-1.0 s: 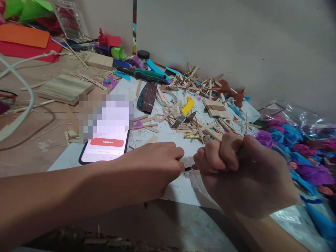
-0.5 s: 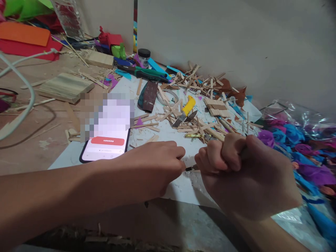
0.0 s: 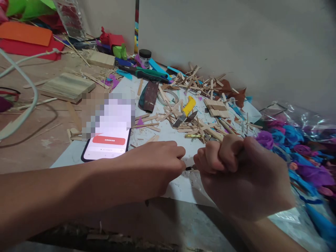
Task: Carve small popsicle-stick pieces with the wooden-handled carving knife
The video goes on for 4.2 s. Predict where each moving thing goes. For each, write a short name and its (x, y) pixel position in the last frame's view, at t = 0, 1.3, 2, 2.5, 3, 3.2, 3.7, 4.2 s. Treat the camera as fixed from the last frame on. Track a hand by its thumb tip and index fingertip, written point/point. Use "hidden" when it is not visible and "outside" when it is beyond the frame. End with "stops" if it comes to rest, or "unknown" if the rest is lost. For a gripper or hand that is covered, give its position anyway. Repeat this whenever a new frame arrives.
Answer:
wooden-handled carving knife: (213, 160) (247, 149) (215, 173) (212, 172) (245, 170) (223, 170) (206, 183) (205, 182)
left hand: (160, 174)/(165, 178) (176, 165)/(174, 177) (183, 161)/(183, 175) (182, 162)/(181, 176) (175, 159)/(171, 171) (173, 159)/(169, 171) (170, 161)/(171, 173) (171, 161)/(169, 173)
right hand: (234, 137)/(239, 172) (217, 135)/(230, 159) (189, 172)/(187, 177) (192, 171)/(190, 179) (268, 154)/(245, 164) (242, 175)/(229, 174) (227, 199)/(209, 179) (230, 197)/(211, 180)

